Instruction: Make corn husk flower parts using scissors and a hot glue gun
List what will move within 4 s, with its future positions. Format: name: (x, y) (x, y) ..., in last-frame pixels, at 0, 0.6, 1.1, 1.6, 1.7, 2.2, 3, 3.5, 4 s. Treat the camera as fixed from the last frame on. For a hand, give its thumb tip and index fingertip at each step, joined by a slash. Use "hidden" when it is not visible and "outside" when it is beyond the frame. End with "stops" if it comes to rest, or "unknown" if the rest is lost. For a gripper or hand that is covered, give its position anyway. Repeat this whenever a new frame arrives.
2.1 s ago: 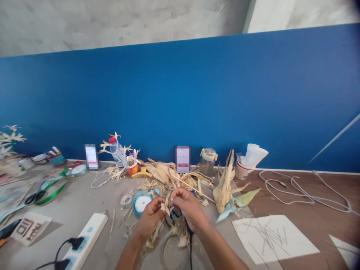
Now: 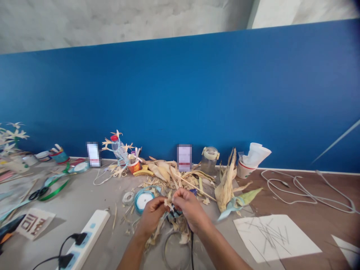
small corn husk flower: (169, 204) (169, 201) (169, 200) (169, 199) (168, 199) (164, 195) stops
left hand: (169, 205)/(170, 208) (170, 201)/(171, 204) (169, 201)/(170, 202) (168, 200)/(168, 203) (168, 199)/(168, 203) (163, 194)/(165, 195) (166, 196)/(168, 202) (168, 200)/(171, 199) (167, 199)/(165, 210)
right hand: (174, 201)/(176, 202) (173, 198)/(176, 202) (174, 200)/(176, 202) (174, 191)/(172, 194) (175, 187)/(172, 193) (170, 191)/(171, 199) (167, 199)/(165, 195) (166, 197)/(168, 193) unknown

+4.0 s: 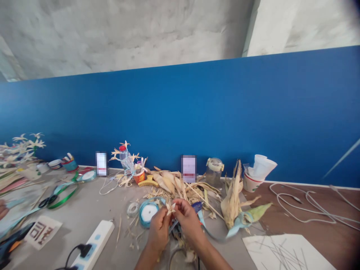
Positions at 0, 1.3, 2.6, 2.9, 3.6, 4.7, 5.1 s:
small corn husk flower: (170, 208) (167, 210) (168, 189) (153, 194) (149, 196) hidden hidden
left hand: (172, 210)/(170, 222) (164, 204)/(166, 205) (190, 236)/(192, 240) (194, 261)/(200, 267) (196, 260)/(198, 262) unknown

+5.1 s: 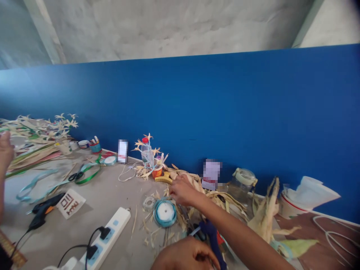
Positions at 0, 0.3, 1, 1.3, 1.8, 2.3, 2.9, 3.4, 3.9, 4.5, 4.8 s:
small corn husk flower: hidden hidden hidden hidden (175, 177) (174, 191) (169, 197) stops
right hand: (173, 193)/(171, 197) (171, 201)/(169, 202) (175, 187)/(170, 185) (173, 197)/(166, 195) (175, 179)/(176, 179) (173, 196)/(175, 196) (170, 205)/(170, 203) (172, 186)/(167, 185) (175, 198)/(164, 199) (170, 187)/(166, 184) (169, 188)/(168, 188)

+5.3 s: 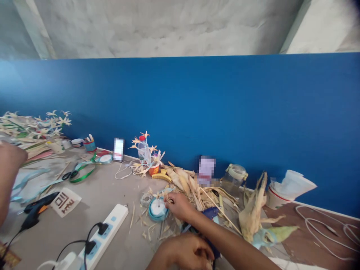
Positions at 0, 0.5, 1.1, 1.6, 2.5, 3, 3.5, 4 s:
long dried corn husk: hidden hidden hidden (201, 192) (195, 188) (210, 174) (194, 198) (215, 192)
left hand: outside/(216, 264) outside/(215, 266) (204, 251)/(211, 254) (185, 203)/(187, 204) (187, 206)/(191, 212) (188, 207)/(187, 202) (189, 209)/(188, 202) (184, 204)/(181, 196)
right hand: (167, 205)/(164, 205) (166, 205)/(164, 208) (196, 203)/(195, 198) (213, 196)/(209, 191) (199, 195)/(197, 182) (211, 173)/(209, 171) (195, 198)/(194, 198) (219, 186)/(215, 188)

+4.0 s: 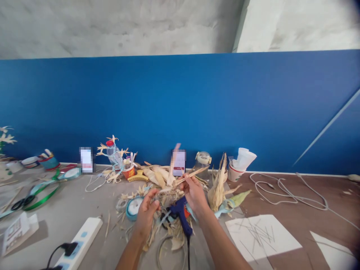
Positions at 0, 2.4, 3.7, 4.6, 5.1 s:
long dried corn husk: (181, 181) (172, 188) hidden hidden hidden
thin corn husk strip: hidden (160, 193) (159, 200) stops
dark blue hot glue gun: (181, 211) (181, 211) (180, 208) (186, 209) (193, 208)
left hand: (157, 199)/(156, 192) (156, 197)/(158, 200) stops
right hand: (186, 175)/(184, 177) (170, 196)/(171, 189) (184, 215)/(185, 215) (198, 219)/(191, 205) (168, 217)/(168, 211)

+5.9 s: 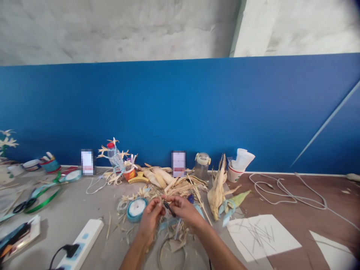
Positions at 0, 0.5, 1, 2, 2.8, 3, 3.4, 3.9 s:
black-handled scissors: (168, 207) (165, 209) (171, 210) (168, 212) (171, 213) (172, 207) (175, 204) (176, 205)
left hand: (163, 202)/(163, 204) (163, 201)/(163, 205) (160, 199)/(158, 204) (161, 200)/(159, 204) (155, 198)/(153, 201) (158, 199)/(156, 203) (166, 205)/(163, 204) (168, 205)/(165, 199)
right hand: (167, 206)/(165, 202) (162, 214)/(162, 204) (168, 216)/(164, 211) (167, 219)/(160, 213) (167, 218)/(163, 213) (167, 212)/(166, 201) (167, 206)/(169, 196) (166, 207)/(170, 196)

